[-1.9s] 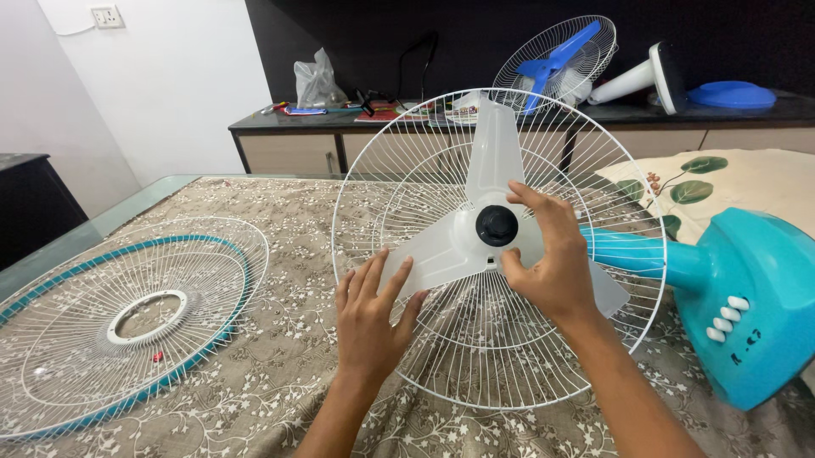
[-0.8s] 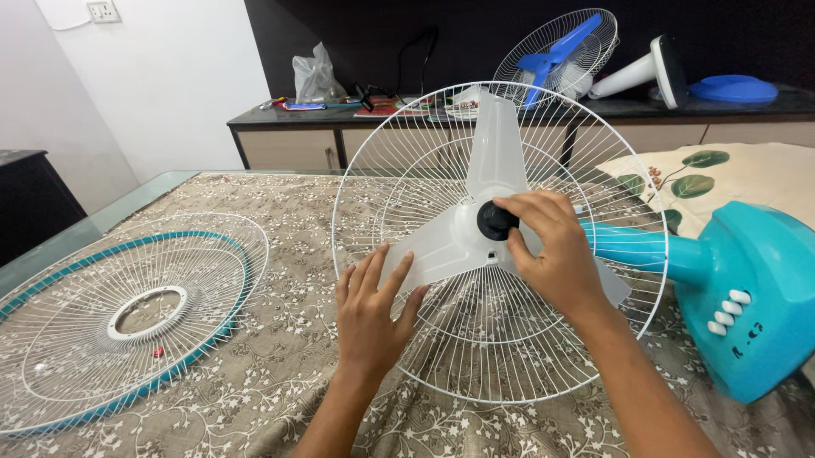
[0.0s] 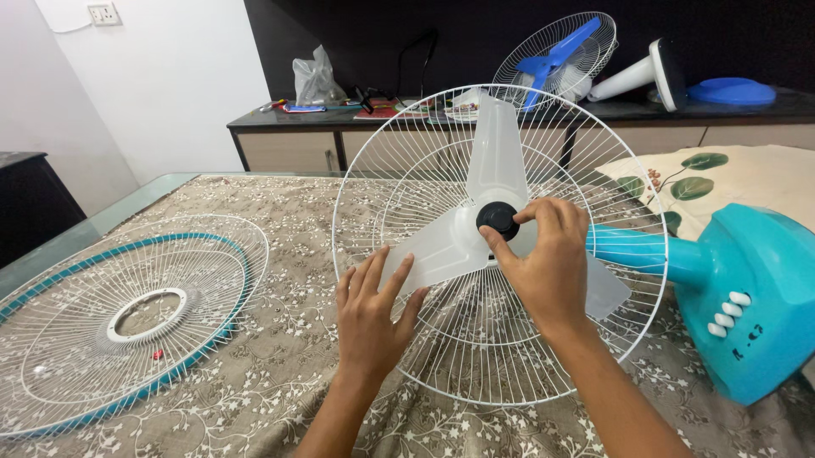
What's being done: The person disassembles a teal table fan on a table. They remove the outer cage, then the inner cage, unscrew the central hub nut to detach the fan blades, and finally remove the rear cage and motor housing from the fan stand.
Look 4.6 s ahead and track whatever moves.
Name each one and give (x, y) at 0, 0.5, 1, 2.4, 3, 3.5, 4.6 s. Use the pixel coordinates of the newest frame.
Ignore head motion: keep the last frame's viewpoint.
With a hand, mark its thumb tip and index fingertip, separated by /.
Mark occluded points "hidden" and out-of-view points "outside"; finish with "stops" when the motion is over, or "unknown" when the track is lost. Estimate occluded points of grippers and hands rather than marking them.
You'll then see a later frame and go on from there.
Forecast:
right hand: (483, 233)/(519, 220) (497, 240)/(493, 210) (482, 234)/(512, 217) (489, 239)/(516, 213) (500, 244)/(500, 212) (491, 241)/(518, 214) (488, 238)/(515, 214)

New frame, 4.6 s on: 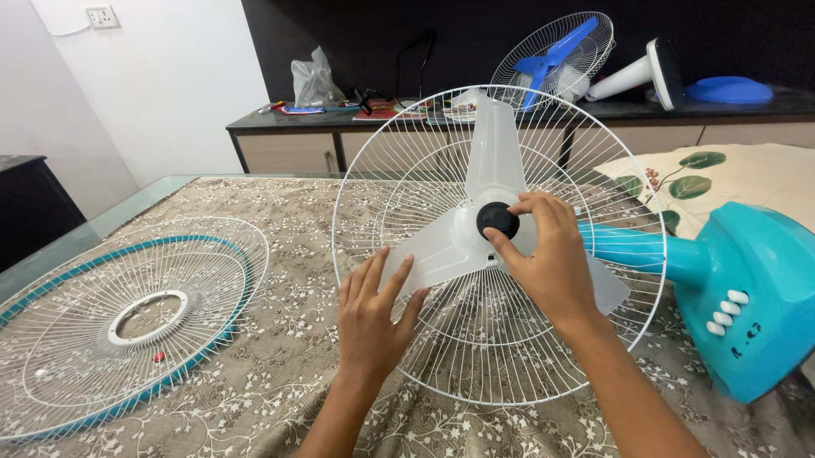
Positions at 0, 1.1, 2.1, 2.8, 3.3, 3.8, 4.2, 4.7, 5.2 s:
black hub nut: (497, 221) (498, 221) (498, 222) (497, 223) (459, 230) (431, 284) (374, 281) (213, 285) (194, 303)
left hand: (422, 291)/(408, 258) (423, 291)/(408, 259) (424, 291)/(409, 259) (424, 291)/(408, 259) (424, 289)/(403, 252) (438, 307)/(412, 255) (398, 284)/(371, 247) (233, 290)/(225, 276) (243, 297)/(227, 289)
right hand: (487, 237)/(514, 213) (489, 242)/(518, 220) (492, 243)/(515, 218) (503, 246)/(502, 212) (457, 251)/(473, 223) (431, 289)/(426, 285) (410, 329)/(411, 327) (390, 364)/(403, 366) (397, 366)/(404, 367)

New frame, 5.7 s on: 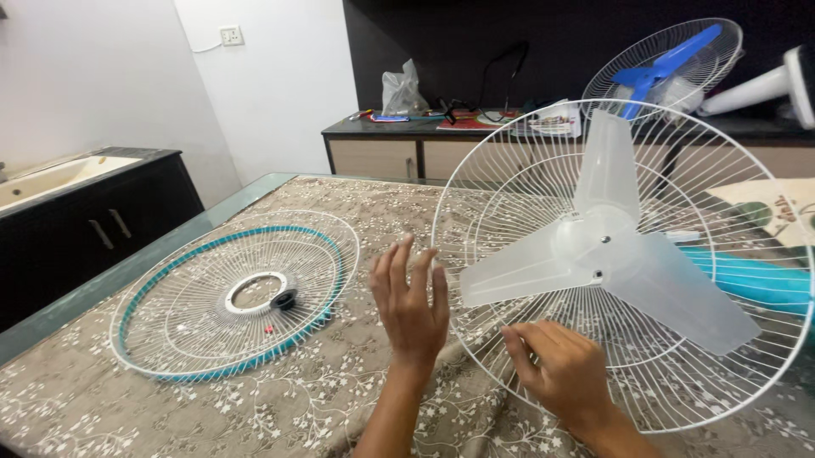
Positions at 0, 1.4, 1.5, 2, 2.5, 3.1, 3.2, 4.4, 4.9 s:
left hand: (437, 269)/(432, 253) (479, 283)/(480, 258) (477, 283)/(480, 258) (502, 288)/(472, 255) (520, 307)/(481, 261) (521, 309)/(481, 263) (521, 309)/(481, 263) (571, 260)/(526, 237) (597, 221)/(563, 230)
right hand: (506, 334)/(512, 337) (692, 267)/(701, 276) (693, 266)/(702, 275) (693, 268)/(701, 278) (575, 282)/(617, 233) (603, 281)/(608, 234) (606, 282)/(607, 234) (600, 289)/(603, 242) (599, 277)/(608, 238)

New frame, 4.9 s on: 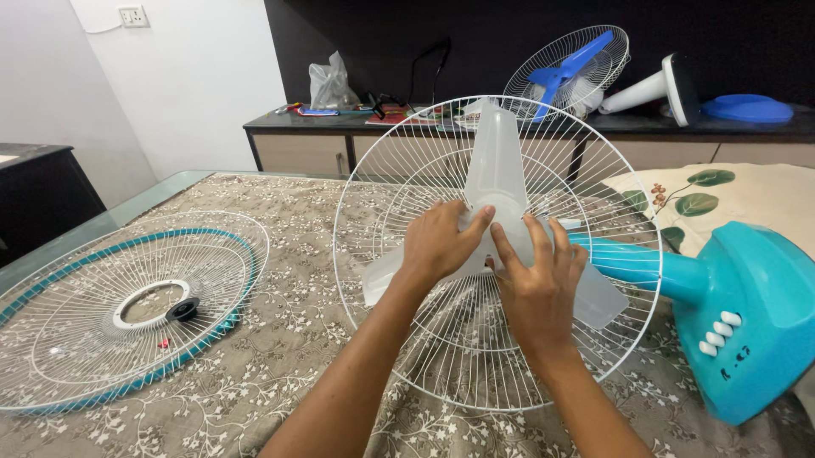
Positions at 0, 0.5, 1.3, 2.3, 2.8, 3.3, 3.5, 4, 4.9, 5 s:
translucent white three-blade propeller: (493, 229) (484, 234) (490, 231) (446, 238) (346, 197) (180, 218) (155, 257) (168, 289) (149, 306) (149, 306)
left hand: (489, 213)/(463, 223) (432, 251)/(410, 241) (398, 292)/(379, 260) (407, 311)/(366, 260) (342, 283)/(286, 253) (241, 298)/(181, 294) (237, 320)/(172, 300) (230, 316)/(189, 290) (357, 284)/(351, 264) (353, 286)/(351, 265)
right hand: (491, 267)/(494, 229) (483, 270)/(506, 222) (487, 269)/(528, 223) (451, 279)/(473, 229) (412, 325)/(414, 309) (420, 337)/(423, 329) (422, 338)/(423, 329) (422, 332)/(425, 328) (472, 271)/(511, 242) (471, 265)/(514, 236)

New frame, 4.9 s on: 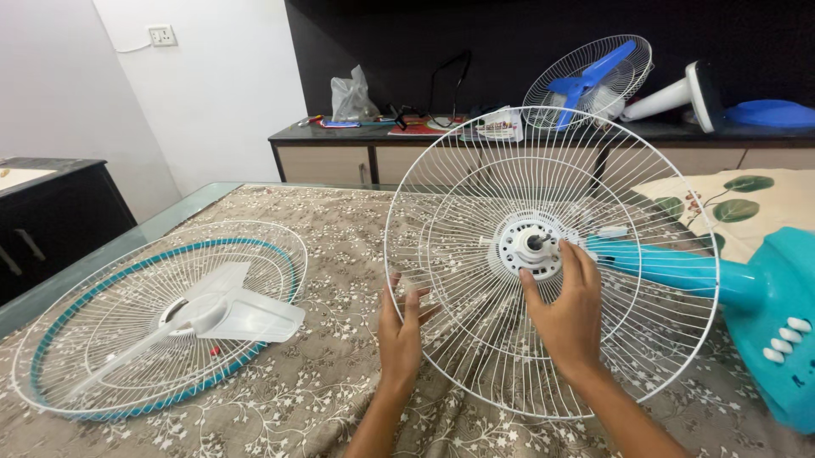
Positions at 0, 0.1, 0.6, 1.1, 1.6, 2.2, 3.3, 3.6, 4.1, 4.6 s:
left hand: (409, 287)/(398, 268) (404, 289)/(398, 269) (395, 285)/(402, 271) (411, 297)/(405, 260) (415, 300)/(407, 257) (417, 303)/(408, 258) (416, 303)/(408, 258) (413, 296)/(407, 260) (417, 299)/(412, 258) (416, 302)/(414, 259)
right hand: (522, 274)/(561, 245) (521, 269)/(564, 239) (515, 267)/(551, 239) (508, 260)/(543, 236) (510, 262)/(539, 239) (512, 257)/(540, 238) (522, 272)/(522, 237) (514, 266)/(555, 237) (513, 259)/(560, 254) (518, 266)/(554, 251)

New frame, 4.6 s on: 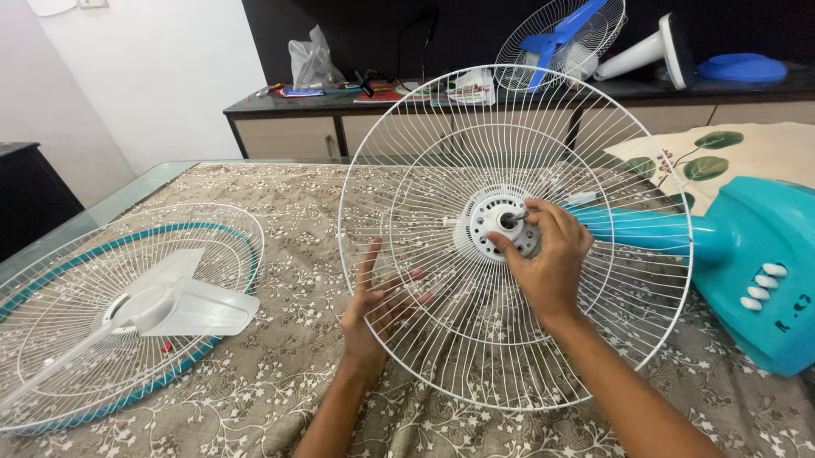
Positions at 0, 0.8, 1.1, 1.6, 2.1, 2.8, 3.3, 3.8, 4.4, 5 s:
right hand: (486, 241)/(524, 223) (471, 233)/(520, 218) (477, 225)/(522, 216) (480, 222)/(522, 214) (486, 233)/(510, 211) (493, 244)/(540, 221) (501, 244)/(532, 216) (519, 238)/(517, 215) (473, 236)/(521, 216) (495, 246)/(512, 210)

